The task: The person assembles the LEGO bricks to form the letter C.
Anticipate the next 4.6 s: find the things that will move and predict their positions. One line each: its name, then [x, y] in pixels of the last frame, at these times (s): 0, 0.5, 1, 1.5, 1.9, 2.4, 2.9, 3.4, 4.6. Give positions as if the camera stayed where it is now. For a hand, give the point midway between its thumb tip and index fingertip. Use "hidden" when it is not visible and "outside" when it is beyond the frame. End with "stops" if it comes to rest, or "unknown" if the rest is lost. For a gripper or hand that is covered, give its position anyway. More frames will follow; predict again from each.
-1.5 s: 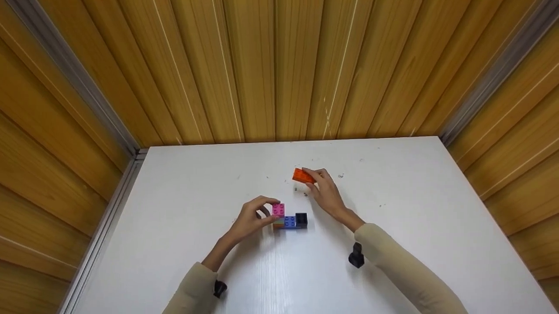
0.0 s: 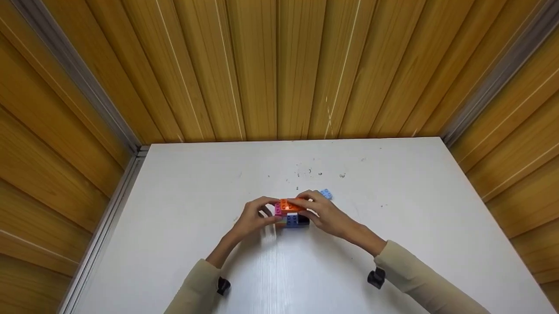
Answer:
small light blue LEGO brick: [326, 194] [326, 194] [326, 194] [326, 194] [326, 194] [325, 202] [327, 209] [322, 206] [309, 210]
left hand: [286, 213] [286, 214] [287, 214] [286, 213] [286, 214] [287, 213] [286, 214] [293, 207] [305, 208]
right hand: [298, 210] [299, 211] [300, 211] [323, 197] [333, 195] [328, 204] [329, 211] [324, 208] [310, 214]

